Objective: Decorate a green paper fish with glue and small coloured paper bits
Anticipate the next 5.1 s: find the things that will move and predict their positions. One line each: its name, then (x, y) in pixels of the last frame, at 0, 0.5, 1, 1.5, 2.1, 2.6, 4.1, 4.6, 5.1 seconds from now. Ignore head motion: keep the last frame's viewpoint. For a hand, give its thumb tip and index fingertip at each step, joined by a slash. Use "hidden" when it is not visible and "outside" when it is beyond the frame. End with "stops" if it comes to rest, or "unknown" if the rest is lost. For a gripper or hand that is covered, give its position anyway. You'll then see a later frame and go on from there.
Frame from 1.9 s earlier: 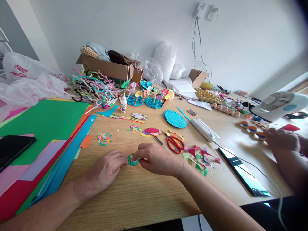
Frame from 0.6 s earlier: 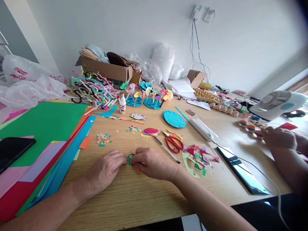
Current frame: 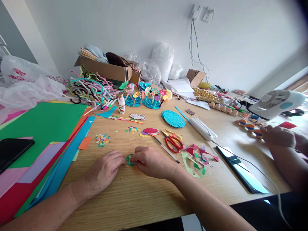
left hand: (116, 161)/(127, 167) (116, 163)/(127, 168) (116, 162)/(127, 168) (116, 162)/(127, 168) (116, 163)/(126, 169) (116, 162)/(126, 168) (81, 136)/(86, 136) (100, 140)/(103, 143) (103, 138)/(102, 140)
right hand: (137, 163)/(132, 167) (137, 164)/(132, 169) (137, 163)/(131, 168) (137, 163)/(133, 168) (137, 163)/(132, 167) (137, 163)/(132, 167) (145, 146)/(139, 149) (148, 144)/(142, 147) (151, 143)/(146, 145)

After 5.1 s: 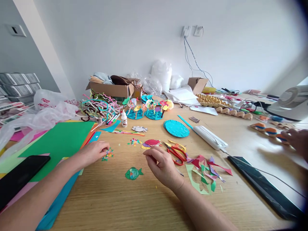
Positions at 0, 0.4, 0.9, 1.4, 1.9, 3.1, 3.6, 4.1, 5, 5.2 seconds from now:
tiny coloured paper bit: hidden hidden hidden hidden (108, 148) (131, 161) (132, 162) (133, 166) (134, 172) (134, 173)
left hand: (107, 151)/(106, 154) (105, 152)/(106, 155) (106, 152)/(108, 155) (107, 152)/(108, 156) (106, 149)/(107, 152) (125, 160)/(125, 164) (125, 161)/(127, 164) (128, 164)/(126, 169) (119, 173)/(128, 177) (118, 174)/(128, 178)
right hand: (149, 155)/(143, 158) (148, 154)/(142, 157) (147, 155)/(142, 158) (147, 155)/(142, 158) (146, 157)/(141, 160) (134, 163)/(133, 165) (136, 165)/(134, 166) (137, 167)/(135, 169) (138, 175)/(136, 177) (138, 175)/(136, 178)

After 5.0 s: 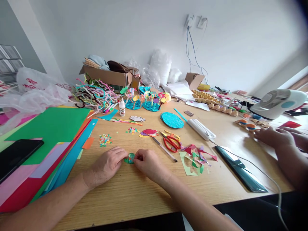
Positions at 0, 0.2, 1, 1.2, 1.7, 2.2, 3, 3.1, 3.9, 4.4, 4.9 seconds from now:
left hand: (118, 158)/(127, 162) (117, 158)/(126, 162) (117, 158)/(126, 163) (117, 158)/(126, 163) (116, 158)/(126, 163) (116, 159)/(126, 163) (117, 158)/(128, 162) (117, 158)/(128, 162) (117, 158)/(128, 162) (116, 158)/(127, 162) (113, 143)/(121, 144)
right hand: (137, 160)/(134, 162) (136, 160)/(134, 163) (136, 160)/(133, 163) (135, 160)/(134, 163) (135, 160)/(134, 163) (139, 160)/(135, 161) (139, 162)/(130, 163) (139, 162)/(130, 163) (139, 162)/(131, 162) (139, 161)/(131, 162) (149, 147)/(144, 148)

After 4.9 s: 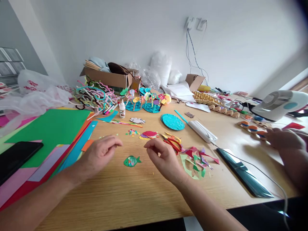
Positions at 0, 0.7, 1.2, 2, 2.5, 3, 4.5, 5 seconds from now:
left hand: (113, 146)/(121, 147) (101, 143)/(104, 147) (104, 144)/(105, 140) (102, 142)/(102, 145) (104, 144)/(105, 140) (104, 145)/(104, 142) (105, 140)/(105, 136) (104, 137)/(102, 137)
right hand: (149, 150)/(145, 151) (149, 138)/(149, 139) (151, 138)/(150, 139) (151, 139)/(149, 139) (150, 140)/(148, 140) (150, 140)/(148, 141) (150, 143)/(148, 143) (149, 143)/(146, 144)

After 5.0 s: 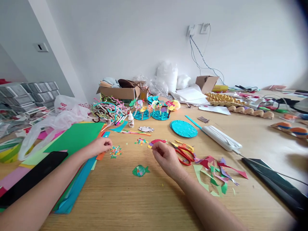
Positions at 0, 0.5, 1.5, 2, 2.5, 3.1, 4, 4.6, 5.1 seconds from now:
tiny yellow paper strip: (112, 144) (112, 146) (132, 150) (133, 152) (133, 153) (133, 153) (144, 165) (140, 166) (139, 168)
left hand: (115, 147)/(113, 146) (115, 148)/(111, 148) (130, 152)/(131, 154) (131, 152)/(133, 155) (131, 154)/(133, 156) (132, 154)/(132, 157) (130, 165)/(132, 168) (129, 171)/(132, 173) (129, 170)/(133, 173)
right hand: (155, 152)/(153, 153) (155, 153)/(152, 154) (135, 152)/(132, 153) (135, 153)/(133, 155) (137, 153)/(135, 156) (137, 153)/(134, 156) (148, 166)/(145, 168) (144, 169)/(141, 171) (143, 169)/(141, 170)

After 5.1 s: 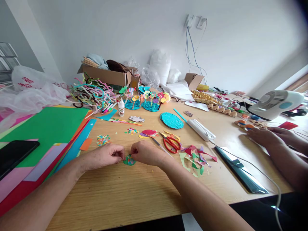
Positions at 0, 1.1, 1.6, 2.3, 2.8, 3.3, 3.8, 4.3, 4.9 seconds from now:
left hand: (120, 160)/(123, 162) (119, 160)/(123, 161) (119, 160)/(123, 161) (120, 160)/(123, 161) (121, 160)/(123, 162) (121, 160)/(123, 161) (121, 159)/(123, 162) (121, 160)/(123, 162) (126, 149)/(124, 151)
right hand: (134, 157)/(131, 159) (134, 156)/(132, 157) (134, 155)/(132, 156) (136, 152)/(133, 155) (134, 156)/(129, 158) (134, 155)/(129, 158) (134, 156)/(128, 158) (134, 155)/(129, 158) (131, 150)/(127, 152)

